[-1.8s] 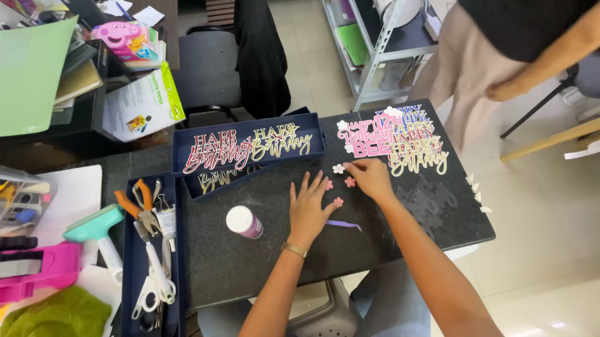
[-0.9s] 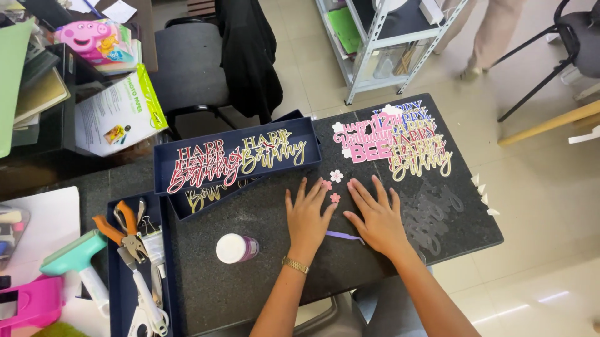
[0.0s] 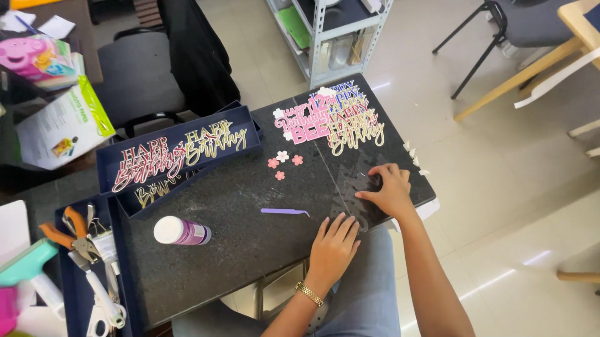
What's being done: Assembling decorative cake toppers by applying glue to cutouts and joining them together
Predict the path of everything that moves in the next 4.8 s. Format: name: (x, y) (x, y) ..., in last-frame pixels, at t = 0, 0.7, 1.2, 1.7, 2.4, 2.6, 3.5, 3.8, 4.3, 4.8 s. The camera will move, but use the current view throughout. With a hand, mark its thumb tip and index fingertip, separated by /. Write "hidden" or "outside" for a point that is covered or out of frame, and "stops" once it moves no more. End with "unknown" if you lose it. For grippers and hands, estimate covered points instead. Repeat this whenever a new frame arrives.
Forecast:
clear plastic Happy Birthday cutout: (358, 198) (357, 195) (360, 239) outside outside outside outside outside outside outside
left hand: (357, 240)/(357, 223) (337, 223)/(315, 197) (340, 267)/(337, 248) outside outside outside outside outside outside outside/(336, 312)
right hand: (356, 194)/(369, 178) (385, 181)/(386, 175) (380, 255)/(378, 243) (369, 334)/(384, 318) outside outside outside outside outside (390, 287)/(388, 306)

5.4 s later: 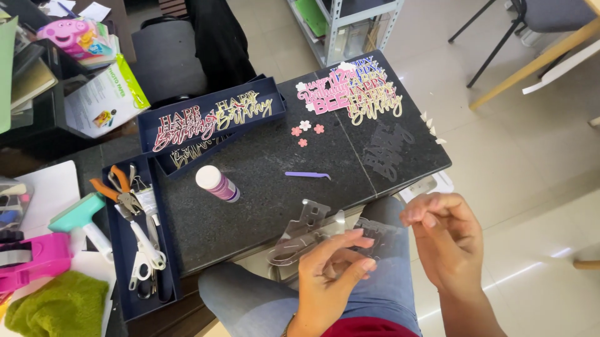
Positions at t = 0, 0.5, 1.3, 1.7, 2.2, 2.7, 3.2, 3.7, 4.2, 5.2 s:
clear plastic Happy Birthday cutout: (328, 240) (357, 258) (368, 267) (367, 267) (366, 267) (353, 264) (365, 251) (359, 255) (355, 253) (360, 262)
left hand: (371, 262)/(363, 234) (396, 292)/(404, 268) (376, 260)/(381, 260) (373, 261)/(378, 259) (372, 261)/(373, 255) (351, 251)/(356, 250) (379, 262)/(369, 243) (370, 254)/(363, 238) (355, 243)/(357, 237) (325, 240)/(336, 242)
right hand: (426, 216)/(429, 211) (378, 236)/(366, 216) (386, 262)/(379, 253) (382, 264)/(368, 243) (380, 262)/(377, 260) (589, 296)/outside (393, 224)/(390, 232) (460, 178)/(463, 210) (383, 231)/(380, 215) (374, 235)/(374, 230)

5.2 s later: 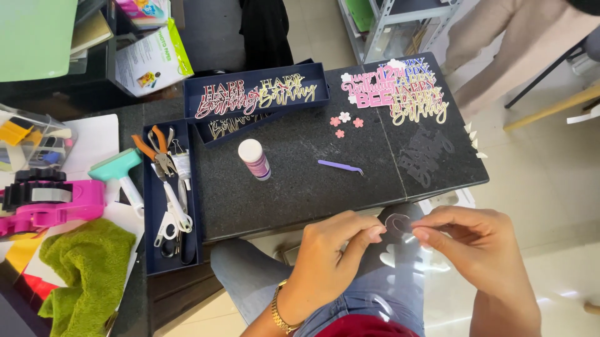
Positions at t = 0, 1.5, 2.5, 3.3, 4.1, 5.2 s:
clear plastic Happy Birthday cutout: (401, 257) (414, 258) (417, 265) (420, 257) (420, 255) (427, 257)
left hand: (375, 228)/(384, 234) (410, 238)/(415, 234) (414, 240)/(417, 250) (419, 240)/(420, 248) (406, 228)/(410, 237) (420, 249)/(420, 243)
right hand: (415, 235)/(416, 230) (418, 259)/(423, 241) (424, 253)/(420, 253) (423, 243)/(425, 242) (477, 230)/(472, 232) (433, 243)/(435, 246)

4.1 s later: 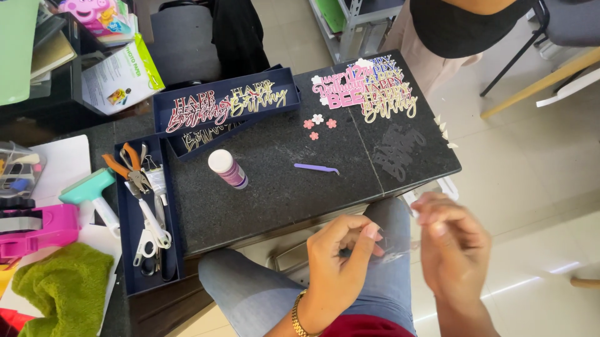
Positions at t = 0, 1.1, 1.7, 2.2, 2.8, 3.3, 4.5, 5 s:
clear plastic Happy Birthday cutout: (384, 251) (390, 252) (395, 248) (394, 248) (394, 250) (393, 249) (382, 259) (406, 261)
left hand: (369, 226)/(374, 234) (382, 245)/(380, 240) (379, 245)/(380, 243) (376, 248)/(378, 244) (375, 247)/(379, 245) (373, 247)/(378, 246) (365, 239)/(364, 236) (377, 243)/(389, 237)
right hand: (436, 222)/(432, 224) (396, 238)/(398, 241) (394, 241)/(394, 247) (392, 246)/(396, 248) (393, 243)/(388, 252) (389, 249)/(394, 251) (454, 242)/(414, 234) (398, 258)/(389, 254)

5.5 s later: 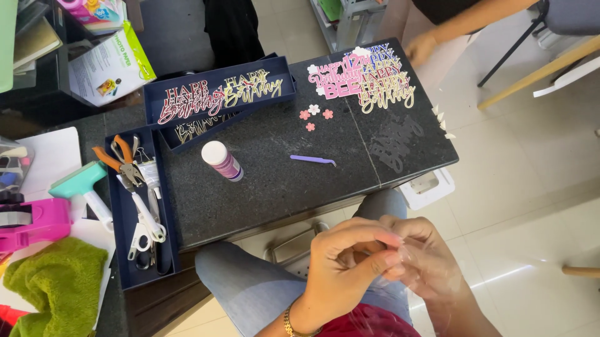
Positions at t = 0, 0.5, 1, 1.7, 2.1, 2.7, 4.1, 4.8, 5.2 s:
clear plastic Happy Birthday cutout: (411, 271) (401, 285) (391, 285) (390, 282) (390, 279) (394, 280) (397, 274) (406, 271) (392, 259)
left hand: (399, 252)/(397, 241) (391, 248)/(393, 240) (388, 243)/(390, 239) (390, 243)/(391, 235) (388, 238)/(389, 232) (396, 244)/(397, 234) (399, 236)/(401, 228) (402, 232)/(402, 227) (384, 220)/(384, 214)
right hand: (397, 249)/(391, 251) (400, 250)/(392, 253) (397, 247)/(391, 252) (400, 246)/(392, 251) (395, 244)/(385, 249) (397, 245)/(393, 245) (405, 241)/(399, 239) (411, 238)/(406, 237) (423, 236)/(419, 237)

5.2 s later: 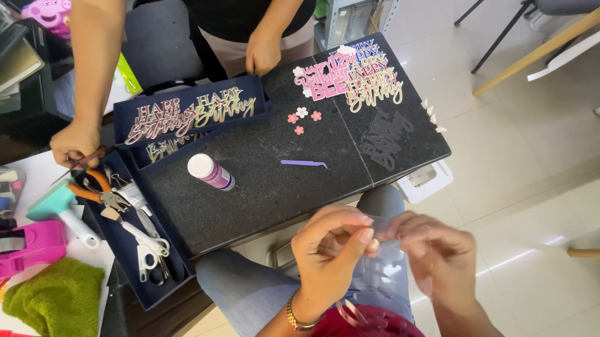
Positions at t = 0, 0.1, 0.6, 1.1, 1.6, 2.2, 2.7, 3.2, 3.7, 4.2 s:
clear plastic Happy Birthday cutout: (380, 267) (374, 243) (369, 216) (339, 223) outside outside (123, 323) (186, 259) (213, 262) (229, 253)
green cloth: (54, 300) (54, 300) (54, 300) (54, 300) (54, 300) (153, 212) (179, 328) (202, 309) (263, 213) (334, 180)
left hand: (369, 228)/(368, 222) (362, 226)/(362, 219) (350, 220)/(350, 204) (347, 268)/(330, 210) outside outside outside/(258, 298) (217, 334)/(223, 276) (218, 289)/(210, 251) (212, 269)/(211, 241)
right hand: (411, 240)/(407, 242) (451, 222)/(444, 230) (423, 244)/(399, 227) (375, 253)/(371, 236) (108, 323)/outside (141, 293)/(126, 280) outside/(121, 335) outside/(165, 314) (268, 196)/(264, 173) (339, 180)/(318, 167)

